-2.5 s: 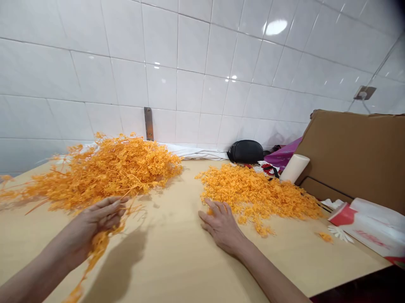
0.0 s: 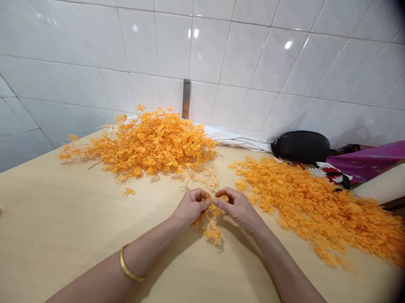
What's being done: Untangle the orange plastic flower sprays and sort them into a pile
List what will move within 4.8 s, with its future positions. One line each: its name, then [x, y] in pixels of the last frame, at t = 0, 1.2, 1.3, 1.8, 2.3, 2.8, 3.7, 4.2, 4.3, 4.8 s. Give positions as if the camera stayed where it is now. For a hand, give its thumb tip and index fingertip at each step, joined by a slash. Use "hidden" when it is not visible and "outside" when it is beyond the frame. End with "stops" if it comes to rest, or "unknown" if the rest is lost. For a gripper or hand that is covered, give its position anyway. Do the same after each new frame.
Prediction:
orange plastic flower spray: [211, 217] [204, 213] [206, 213] [208, 216] [216, 206] [217, 211] [215, 209] [216, 212] [218, 207] [209, 197]
left hand: [215, 204]/[211, 201] [211, 196]/[208, 202] [212, 196]/[207, 205] [212, 196]/[206, 206] [216, 193]/[212, 201] [216, 204]/[211, 204] [219, 201]/[210, 203] [220, 207]/[214, 208] [219, 207]/[214, 206] [209, 196]/[206, 196]
right hand: [214, 199]/[216, 202] [229, 185]/[227, 193] [217, 195]/[219, 201] [209, 204]/[213, 208] [219, 188]/[224, 200] [211, 195]/[214, 203] [233, 191]/[233, 191] [217, 200]/[220, 205] [218, 193]/[222, 199] [243, 183]/[243, 188]

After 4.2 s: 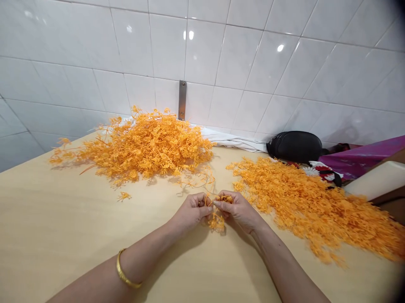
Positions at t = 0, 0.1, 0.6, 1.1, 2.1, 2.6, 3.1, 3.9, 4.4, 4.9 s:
orange plastic flower spray: [214, 214] [216, 209] [206, 199] [207, 200] [207, 195] [210, 194] [197, 201] [199, 194] [209, 196] hidden
left hand: [218, 209]/[211, 210] [217, 209]/[212, 209] [207, 198]/[203, 198] [209, 199]/[206, 200] [214, 199]/[207, 204] [219, 196]/[213, 200] [204, 192]/[205, 193] [198, 192]/[197, 192] [214, 193]/[215, 202] unknown
right hand: [214, 202]/[218, 207] [216, 195]/[220, 201] [239, 185]/[240, 189] [219, 192]/[217, 200] [220, 201]/[223, 208] [232, 196]/[227, 197] [250, 191]/[249, 184] [200, 223]/[199, 224] [228, 195]/[226, 186] [206, 203]/[207, 190]

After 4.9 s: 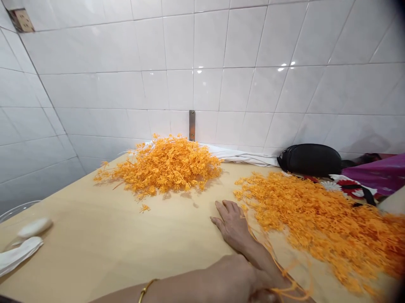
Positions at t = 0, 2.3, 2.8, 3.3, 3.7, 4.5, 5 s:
orange plastic flower spray: hidden [164, 162] [156, 153] [158, 170] [207, 269] [219, 251] [215, 252]
right hand: [215, 217]/[215, 204] [177, 180]/[176, 176] [166, 179]/[171, 167] unknown

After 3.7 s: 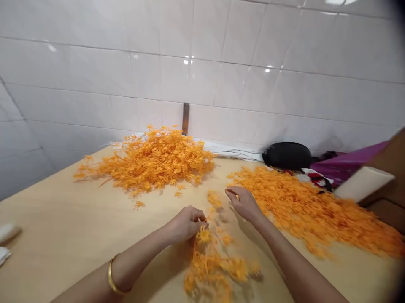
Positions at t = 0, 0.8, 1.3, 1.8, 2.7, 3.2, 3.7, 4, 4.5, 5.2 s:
orange plastic flower spray: [212, 257] [219, 240] [217, 241] [213, 245] [216, 253] [220, 256] [218, 254] [217, 253] [220, 249] [218, 247]
left hand: [211, 223]/[207, 230] [211, 196]/[209, 207] [217, 194]/[215, 193] [218, 207]/[220, 204] [223, 203]/[216, 206] [223, 209]/[221, 210] [215, 198]/[212, 202] [214, 197]/[210, 200] [219, 196]/[220, 199] [225, 208]/[220, 214]
right hand: [228, 193]/[224, 195] [222, 202]/[227, 206] [217, 211]/[219, 213] [228, 189]/[222, 192] [236, 184]/[238, 193] [218, 198]/[220, 204] [240, 185]/[242, 186] [224, 192]/[225, 194] [224, 189]/[226, 195] [245, 182]/[244, 180]

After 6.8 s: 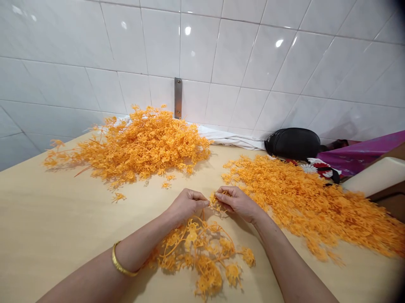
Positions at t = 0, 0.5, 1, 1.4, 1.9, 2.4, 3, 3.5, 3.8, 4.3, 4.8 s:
orange plastic flower spray: [201, 246] [202, 247] [200, 243] [205, 246] [204, 245] [200, 241] [209, 250] [219, 251] [211, 232] [199, 222] [203, 222]
left hand: [212, 203]/[211, 208] [209, 207]/[205, 213] [209, 205]/[206, 211] [211, 209]/[212, 214] [209, 206]/[210, 211] [195, 177]/[208, 192] [217, 209]/[214, 198] [222, 209]/[217, 208] [207, 195]/[203, 194] [199, 184]/[193, 188] [205, 188]/[199, 193]
right hand: [216, 193]/[219, 202] [210, 212]/[203, 198] unknown

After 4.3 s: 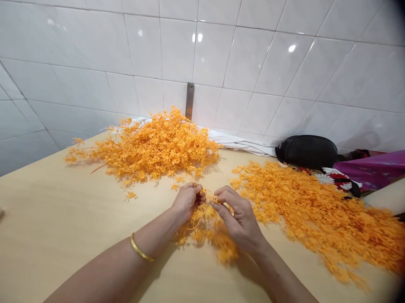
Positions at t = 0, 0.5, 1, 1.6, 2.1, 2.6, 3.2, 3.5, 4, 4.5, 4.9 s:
orange plastic flower spray: [210, 227] [213, 227] [208, 234] [217, 230] [231, 220] [216, 223] [214, 228] [219, 232] [219, 220] [216, 221] [214, 218]
left hand: [209, 188]/[203, 192] [216, 192]/[209, 198] [219, 195]/[207, 200] [213, 192]/[208, 197] [205, 177]/[208, 186] [217, 189]/[215, 192] [213, 189]/[209, 195] [204, 183]/[201, 190] [199, 180]/[204, 185] [221, 195]/[211, 195] [224, 196]/[216, 198]
right hand: [218, 201]/[219, 209] [224, 194]/[220, 194] [217, 211]/[214, 213] [245, 190]/[240, 188] [237, 186]/[238, 199] [223, 195]/[222, 205] [218, 203]/[214, 207] [228, 199]/[227, 201] [232, 188]/[229, 188] [237, 186]/[238, 191] [241, 183]/[241, 189]

